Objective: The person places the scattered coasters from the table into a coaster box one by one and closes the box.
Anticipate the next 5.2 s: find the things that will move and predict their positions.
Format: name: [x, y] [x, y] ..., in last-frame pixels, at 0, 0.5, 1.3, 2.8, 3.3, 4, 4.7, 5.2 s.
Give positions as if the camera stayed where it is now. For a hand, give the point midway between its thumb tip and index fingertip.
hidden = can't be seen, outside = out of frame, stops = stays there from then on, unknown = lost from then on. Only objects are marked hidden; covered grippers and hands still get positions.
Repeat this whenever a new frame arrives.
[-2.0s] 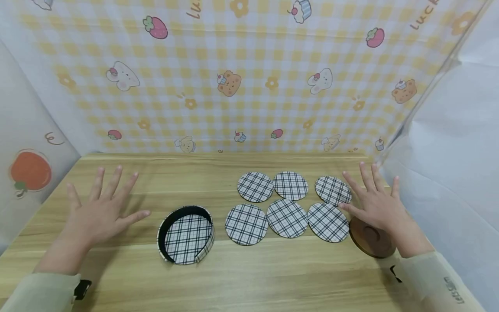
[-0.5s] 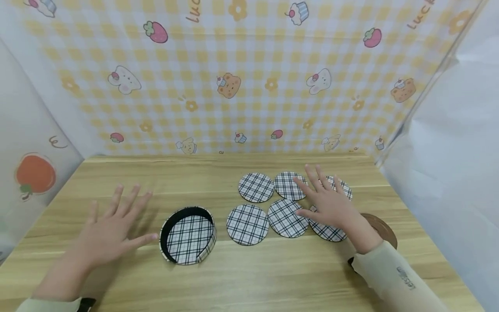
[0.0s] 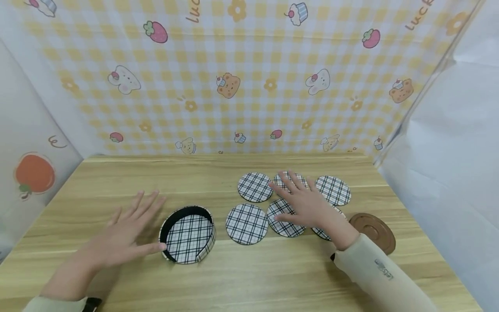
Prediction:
round plaid coaster: [247, 224] [247, 224] [247, 224] [239, 219] [214, 222] [187, 230] [181, 232] [186, 239]
left hand: [160, 221] [172, 231] stops
right hand: [269, 201] [249, 212] [239, 228] [232, 225] [209, 228] [183, 238] stops

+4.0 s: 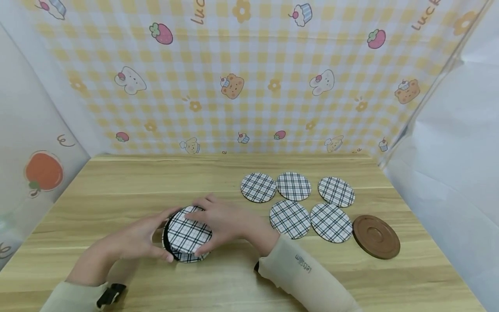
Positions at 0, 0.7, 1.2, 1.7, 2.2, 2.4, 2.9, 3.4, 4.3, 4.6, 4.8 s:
right hand: [186, 237] [180, 240] [183, 237] [198, 231] [226, 224] [238, 220] [271, 213] [285, 213] [283, 224] stops

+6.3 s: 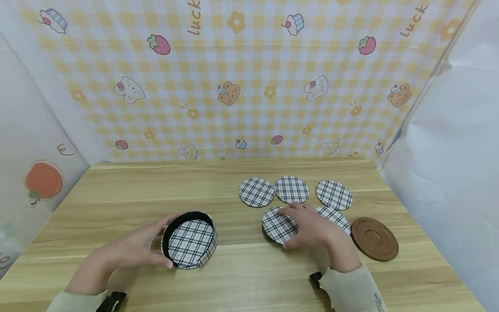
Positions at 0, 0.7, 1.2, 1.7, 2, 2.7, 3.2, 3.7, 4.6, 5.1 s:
round plaid coaster: [282, 225] [262, 229] [242, 228] [220, 227] [207, 230] [189, 236] [185, 236] [190, 241] stops
right hand: [277, 230] [259, 234] [238, 234] [216, 234] [204, 238] [187, 244] [182, 244] [187, 241] [241, 207] [253, 197]

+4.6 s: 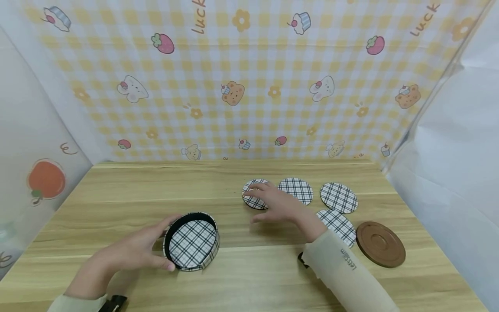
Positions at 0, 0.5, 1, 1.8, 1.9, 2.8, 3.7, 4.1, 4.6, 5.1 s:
round plaid coaster: [258, 194] [258, 194] [259, 194] [259, 194] [259, 194] [251, 198] [225, 214] [210, 226] [195, 237] [192, 239]
right hand: [243, 209] [256, 198] [257, 197] [255, 199] [255, 199] [247, 202] [222, 221] [208, 233] [194, 245] [188, 247]

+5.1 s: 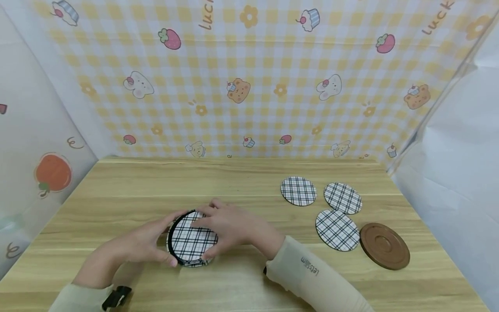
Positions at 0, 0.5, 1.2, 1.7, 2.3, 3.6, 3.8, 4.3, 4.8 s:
right hand: [192, 243] [190, 244] [204, 243] [235, 231] [276, 222] [328, 229] [328, 233] [327, 237] [324, 235]

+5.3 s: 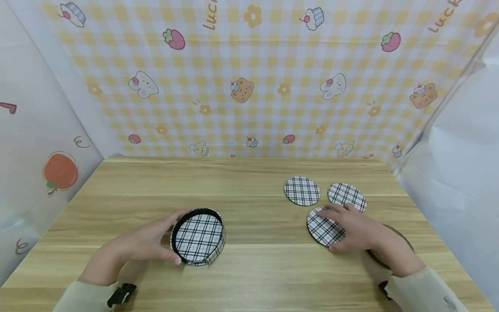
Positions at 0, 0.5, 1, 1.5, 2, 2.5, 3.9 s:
round plaid coaster: [327, 226] [317, 224] [303, 222] [284, 221] [261, 222] [239, 222] [198, 232]
right hand: [321, 232] [311, 230] [298, 227] [278, 228] [255, 229] [233, 230] [192, 239]

